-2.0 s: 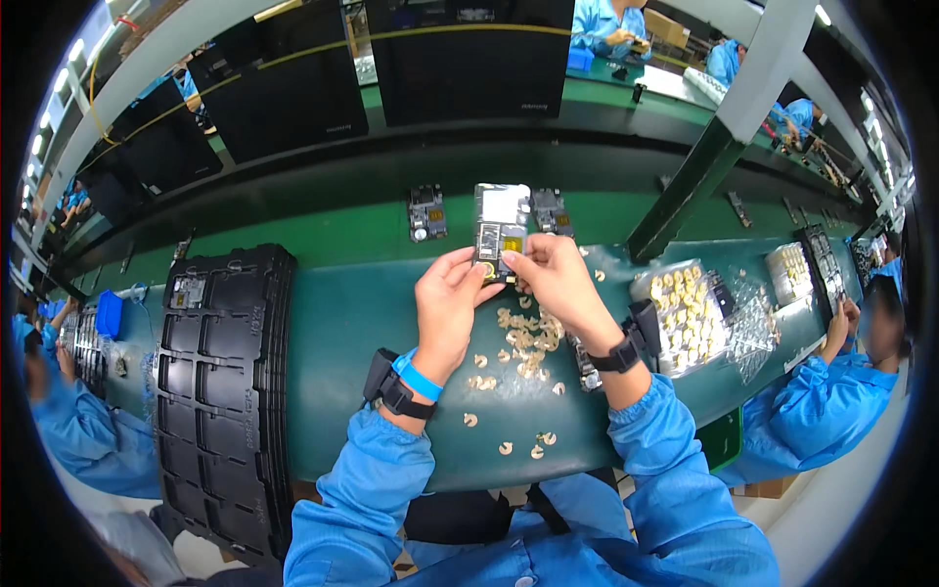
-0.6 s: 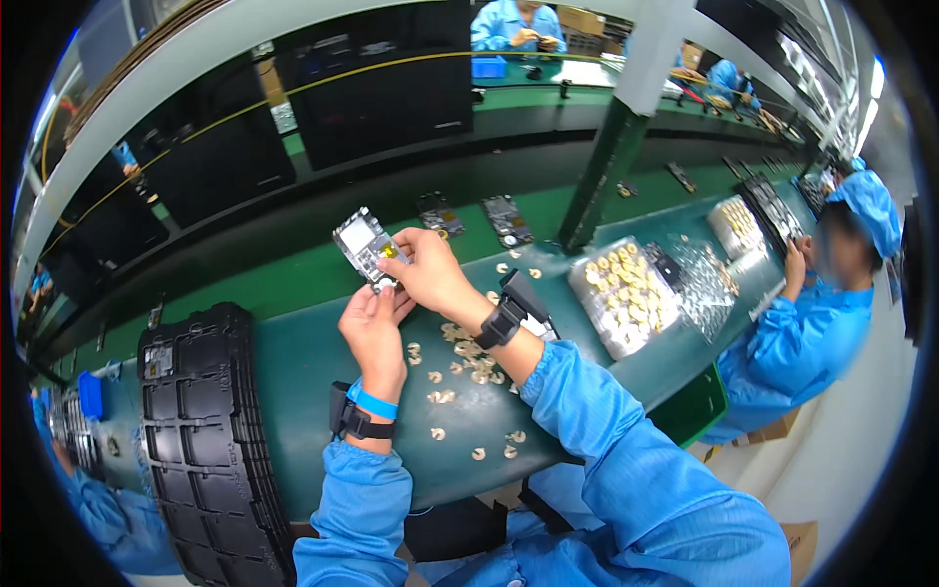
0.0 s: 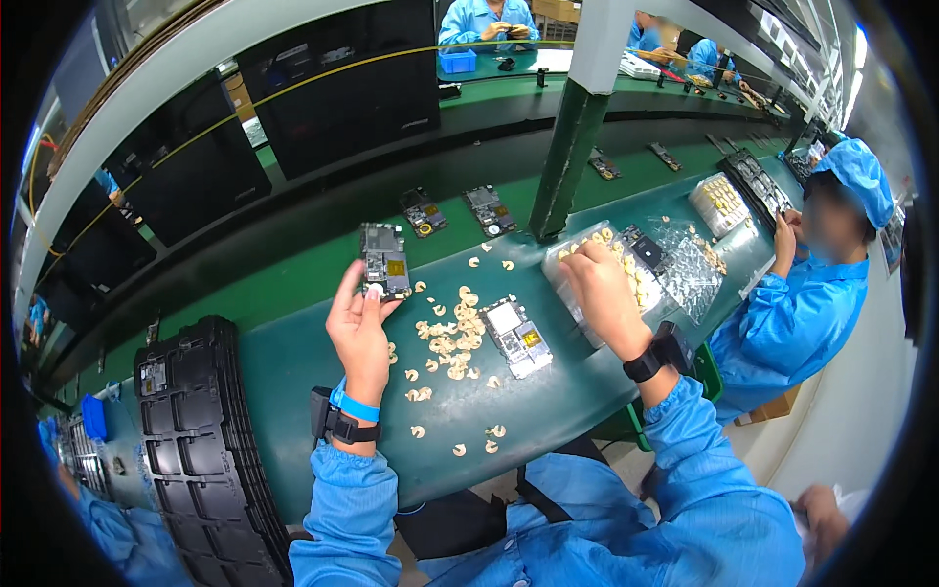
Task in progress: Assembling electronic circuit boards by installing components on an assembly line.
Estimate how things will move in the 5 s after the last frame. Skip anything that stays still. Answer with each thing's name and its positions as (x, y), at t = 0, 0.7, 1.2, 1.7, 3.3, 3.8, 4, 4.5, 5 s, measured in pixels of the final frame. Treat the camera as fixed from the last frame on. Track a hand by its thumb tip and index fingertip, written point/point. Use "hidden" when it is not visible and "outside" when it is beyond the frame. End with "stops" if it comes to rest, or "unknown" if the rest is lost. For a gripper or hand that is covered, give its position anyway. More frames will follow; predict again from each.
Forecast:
black circuit board with silver shield: (384, 261) (420, 276) (416, 271) (414, 272) (397, 269) (408, 267) (411, 266) (412, 256) (424, 256)
left hand: (373, 287)/(376, 270) (407, 298)/(417, 297) (401, 295)/(412, 296) (401, 293)/(411, 292) (404, 299)/(398, 284) (406, 299)/(407, 292) (411, 303)/(411, 296) (394, 293)/(389, 261) (399, 295)/(404, 269)
right hand: (563, 271)/(566, 263) (424, 286)/(416, 275) (423, 294)/(425, 295) (423, 294)/(424, 294) (422, 281)/(419, 288) (426, 292)/(426, 279) (431, 297)/(433, 289) (424, 286)/(426, 294) (424, 288)/(427, 291)

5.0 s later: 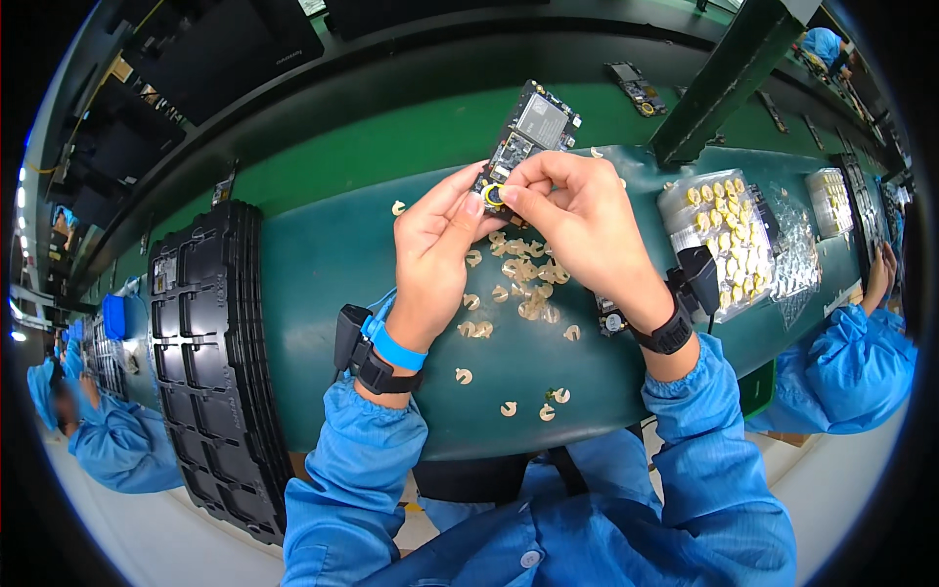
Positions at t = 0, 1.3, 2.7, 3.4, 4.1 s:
black circuit board with silver shield: (527, 148) (522, 144) (631, 84) stops
yellow-rimmed coin cell: (493, 195) (486, 195) (640, 108) stops
left hand: (478, 195)/(489, 160) (477, 196)/(485, 163) (451, 179)/(455, 165) (458, 186)/(469, 180) (467, 192)/(476, 186)
right hand: (514, 193)/(516, 197) (505, 201)/(513, 201) (548, 95)/(555, 85) (704, 256)/(708, 246) (719, 220)/(715, 205)

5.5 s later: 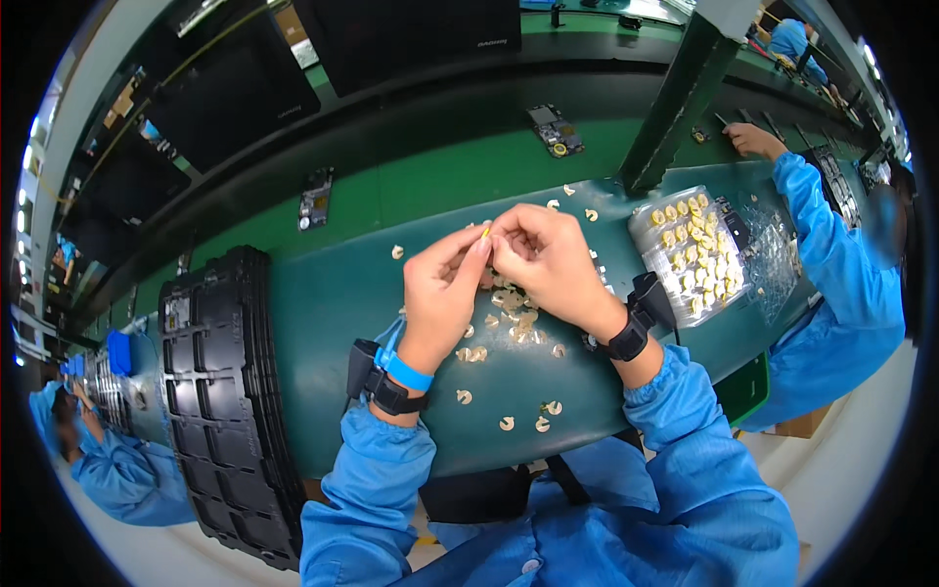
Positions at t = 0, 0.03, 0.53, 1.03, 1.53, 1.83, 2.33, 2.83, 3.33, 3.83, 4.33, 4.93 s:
black circuit board with silver shield: (178, 313) (178, 313) (178, 313) (178, 313) (178, 313) (178, 313) (181, 313) (183, 313) (146, 274) (491, 184) (498, 200) (508, 206)
yellow-rimmed coin cell: (486, 230) (483, 231) (470, 229) (481, 237) (497, 223) (511, 205) (497, 221) (463, 243) (464, 234) (537, 145) (558, 153) (487, 250)
left hand: (485, 242)/(491, 228) (484, 244)/(490, 229) (462, 232)/(469, 225) (474, 238)/(485, 237) (486, 238)/(487, 227) (217, 247)/(221, 239) (191, 291)/(186, 281) (185, 330)/(179, 299) (158, 297)/(147, 283) (478, 207)/(469, 176) (483, 252)/(484, 219) (473, 239)/(479, 212)
right hand: (494, 244)/(498, 245) (493, 244)/(496, 245) (501, 251)/(511, 245) (503, 251)/(498, 234) (511, 224)/(509, 224) (523, 207)/(520, 208) (505, 226)/(504, 226) (472, 244)/(474, 244) (472, 243)/(473, 234) (508, 215)/(534, 154) (526, 207)/(557, 159) (500, 243)/(504, 241)

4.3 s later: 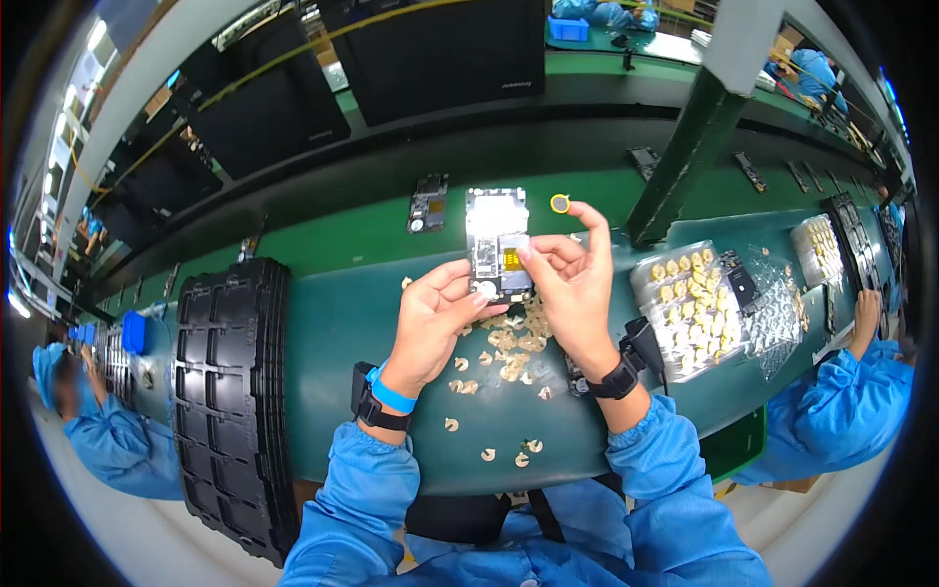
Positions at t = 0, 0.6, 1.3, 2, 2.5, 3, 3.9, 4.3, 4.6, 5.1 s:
black circuit board with silver shield: (497, 244) (494, 258) (489, 267) (488, 273) (488, 269) (488, 268) (475, 256) (445, 222) (456, 187) (422, 255)
yellow-rimmed coin cell: (559, 203) (468, 295) (477, 295) (476, 299) (476, 299) (476, 297) (453, 292) (436, 258) (456, 207) (419, 280)
black plastic compartment tray: (226, 404) (226, 404) (226, 404) (226, 404) (226, 404) (226, 404) (226, 404) (226, 404) (226, 404) (159, 531)
left hand: (481, 290)/(486, 259) (472, 278)/(482, 252) (471, 276)/(482, 256) (474, 284)/(478, 255) (476, 287)/(477, 254) (474, 287)/(475, 255) (470, 281)/(466, 252) (370, 327)/(355, 295) (303, 475)/(267, 452) (265, 485)/(253, 466)
right hand: (524, 252)/(559, 207) (497, 284)/(501, 282) (497, 282)/(504, 283) (498, 285)/(502, 284) (499, 284)/(504, 281) (500, 285)/(505, 278) (494, 265)/(503, 265) (462, 221)/(470, 224) (483, 189)/(498, 171) (246, 444)/(278, 434)

